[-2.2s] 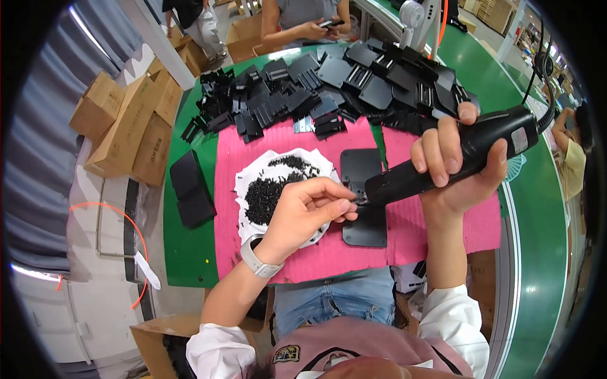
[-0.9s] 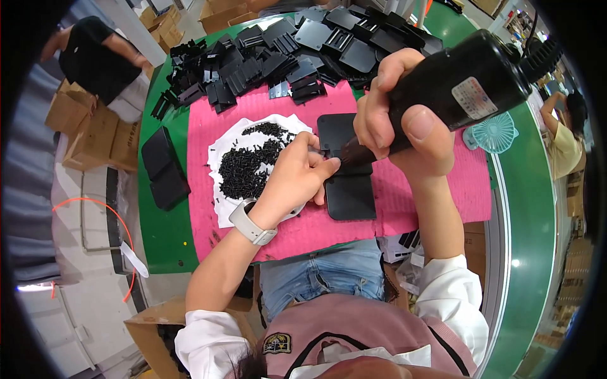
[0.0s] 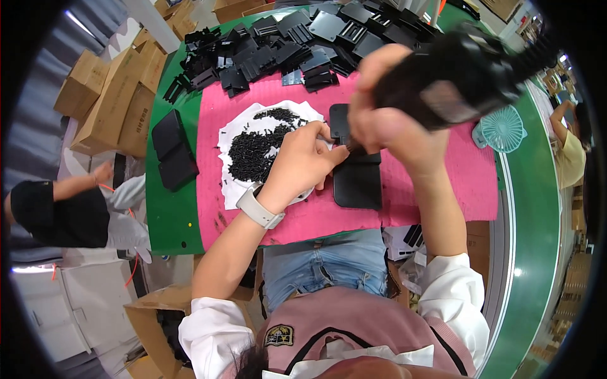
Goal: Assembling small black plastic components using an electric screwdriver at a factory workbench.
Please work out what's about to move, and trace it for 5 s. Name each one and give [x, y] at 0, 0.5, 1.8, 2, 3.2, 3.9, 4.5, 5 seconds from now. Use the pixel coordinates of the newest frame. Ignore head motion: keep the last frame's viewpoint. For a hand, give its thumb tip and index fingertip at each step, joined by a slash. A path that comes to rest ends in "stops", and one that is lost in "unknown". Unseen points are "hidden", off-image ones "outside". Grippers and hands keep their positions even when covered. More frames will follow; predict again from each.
black electric screwdriver: [432, 90] [453, 108] [447, 127] [443, 123] [441, 81] [450, 83] [430, 126] [454, 116]
black hinged plastic stand: [355, 159] [354, 159] [354, 159] [354, 159] [353, 160] [348, 159] [368, 147] [296, 196]
left hand: [341, 152]/[328, 150] [288, 139]/[282, 134] [339, 155]/[340, 151] [337, 150]/[340, 153] [344, 176]/[337, 140] [336, 178]/[330, 145] [339, 168]/[330, 147] [269, 193]/[209, 135]
right hand: [373, 115]/[368, 72] [490, 107]/[441, 70] [530, 134]/[486, 78] [524, 124]/[476, 72] [401, 86]/[399, 82] [428, 71]/[418, 60] [424, 102]/[444, 77] [317, 221]/[319, 172]

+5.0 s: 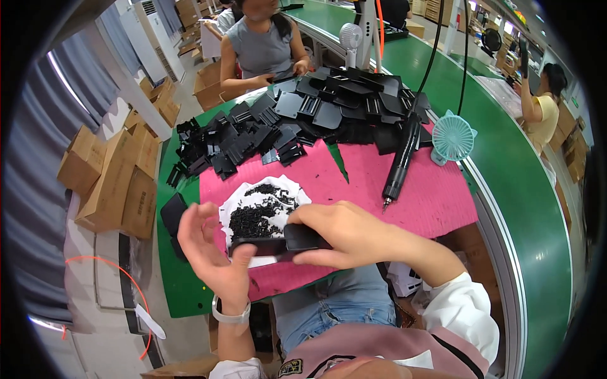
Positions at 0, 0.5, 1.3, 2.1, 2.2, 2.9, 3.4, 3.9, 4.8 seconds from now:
black electric screwdriver: [402, 159] [402, 159] [402, 159] [402, 159] [402, 159] [402, 159] [402, 159] [397, 162] [368, 136]
black hinged plastic stand: [280, 244] [203, 294] hidden hidden hidden hidden hidden hidden hidden
black hinged plastic stand: hidden hidden [299, 94] [236, 193] [233, 194] [261, 210] [327, 215] stops
small black plastic cover plate: hidden hidden hidden [265, 141] [269, 140] [259, 206] [323, 210] stops
left hand: [259, 242]/[212, 208] [169, 285]/[171, 276] [133, 314]/[134, 304] [212, 186]/[228, 181] [210, 187]/[226, 181] [244, 199]/[259, 195] [258, 215]/[252, 208] [253, 214]/[246, 211] [306, 208]/[311, 206]
right hand: [301, 261]/[295, 225] [271, 260]/[251, 253] [326, 97]/[317, 84] [273, 141]/[265, 134] [281, 141]/[273, 134] [280, 218]/[270, 203] [341, 220]/[338, 205] [389, 140]/[413, 127] [427, 109]/[351, 67]

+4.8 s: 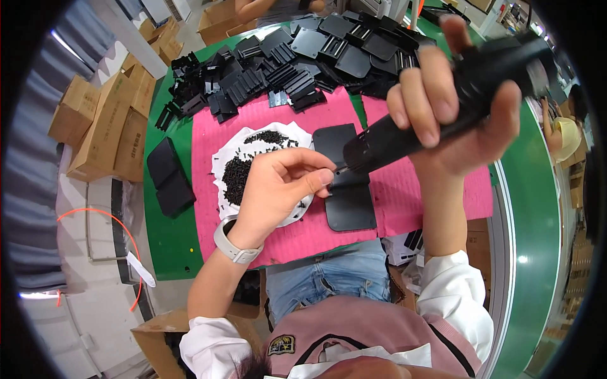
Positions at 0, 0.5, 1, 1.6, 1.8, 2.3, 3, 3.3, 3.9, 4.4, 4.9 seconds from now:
black electric screwdriver: [446, 104] [437, 110] [430, 118] [422, 128] [421, 121] [396, 103] [376, 109] [398, 140] [419, 140] [427, 143] [423, 156]
left hand: [324, 170]/[328, 166] [329, 182]/[331, 176] [320, 172]/[327, 171] [313, 169]/[325, 170] [325, 176]/[334, 170] [330, 176]/[320, 166] [330, 179]/[317, 167] [321, 175]/[313, 165] [297, 193]/[293, 195] [305, 176]/[314, 184] [306, 182]/[313, 182]
right hand: [523, 103]/[434, 7] [513, 121]/[429, 46] [511, 128]/[437, 54] [506, 145]/[450, 74] [503, 123]/[438, 62] [383, 106]/[360, 78] [329, 139]/[330, 106] [478, 142]/[420, 83] [501, 165]/[449, 98] [508, 184]/[462, 114] [499, 204]/[450, 130]

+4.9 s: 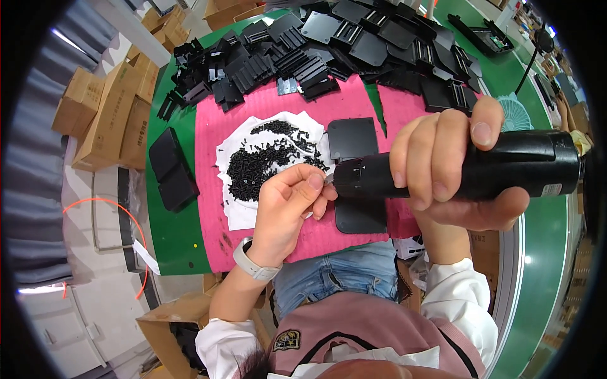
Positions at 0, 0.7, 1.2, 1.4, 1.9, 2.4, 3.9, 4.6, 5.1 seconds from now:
black electric screwdriver: [460, 169] [476, 104] [471, 104] [465, 104] [481, 92] [463, 109] stops
black hinged plastic stand: [358, 175] [359, 174] [359, 174] [357, 175] [358, 165] [312, 129] [154, 285] hidden hidden
black hinged plastic stand: hidden hidden hidden hidden hidden hidden hidden [358, 21] [285, 37]
left hand: [319, 178]/[326, 177] [354, 214]/[354, 184] [351, 213]/[355, 184] [350, 211]/[355, 183] [390, 229]/[360, 178] [319, 165]/[301, 143] [132, 288]/[132, 279] [123, 241]/[120, 237] [271, 73]/[272, 63]
right hand: [528, 226]/[489, 139] [478, 87]/[427, 65] [443, 123]/[418, 97] [435, 117]/[410, 95] [478, 84]/[444, 49] [398, 139]/[404, 96] [351, 197]/[339, 183] [347, 44]/[343, 22] [296, 58]/[302, 15]

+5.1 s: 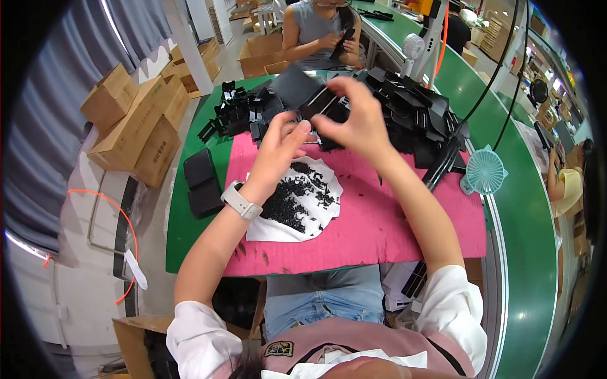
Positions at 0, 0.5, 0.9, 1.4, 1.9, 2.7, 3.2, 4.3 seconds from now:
black electric screwdriver: [446, 159] [446, 159] [446, 159] [446, 159] [446, 159] [446, 159] [446, 159] [431, 134]
black hinged plastic stand: [318, 99] [265, 138] [267, 139] [278, 146] [278, 149] [356, 182] [356, 189] [357, 190]
small black plastic cover plate: hidden [309, 112] [304, 104] [284, 138] [282, 144] [357, 178] [356, 182] [359, 185]
left hand: [304, 124]/[304, 117] [252, 130]/[257, 127] [256, 131]/[263, 126] [276, 142]/[279, 130] [270, 140]/[275, 133] [303, 193]/[298, 180] [304, 178]/[301, 176] [338, 172]/[344, 179]
right hand: [323, 117]/[332, 86] [320, 122]/[305, 105] [313, 106]/[306, 99] [289, 136]/[275, 128] [284, 146]/[271, 136] [361, 161]/[363, 159] [365, 166]/[387, 182] [471, 110]/[424, 72]

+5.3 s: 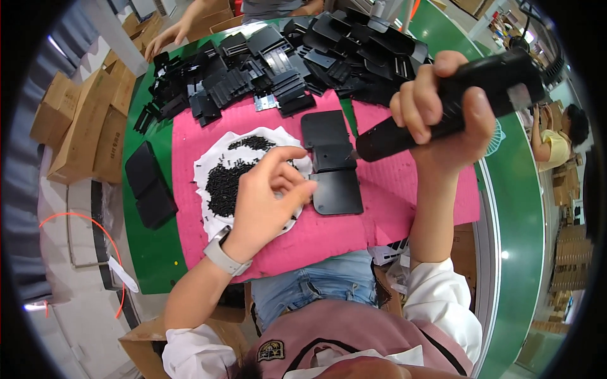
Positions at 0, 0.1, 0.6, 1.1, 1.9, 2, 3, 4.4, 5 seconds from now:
black electric screwdriver: [451, 102] [449, 97] [420, 78] [418, 83] [422, 129] [420, 129] [409, 89] [412, 107] [414, 157]
black hinged plastic stand: [332, 162] [332, 162] [333, 163] [334, 162] [328, 165] [328, 165] [332, 164] [330, 157] [318, 142]
left hand: [310, 189]/[305, 158] [306, 180]/[305, 152] [315, 185]/[323, 168] [318, 184]/[328, 171] [324, 185]/[325, 171] [323, 185]/[326, 171] [316, 166]/[301, 149] [316, 166]/[295, 131] [271, 157]/[258, 120]
right hand: [487, 99]/[440, 64] [464, 88]/[423, 62] [378, 83]/[370, 76] [372, 88]/[369, 83] [494, 114]/[450, 80] [492, 111]/[447, 77] [384, 77]/[358, 62] [403, 90]/[408, 83] [358, 78]/[354, 42]

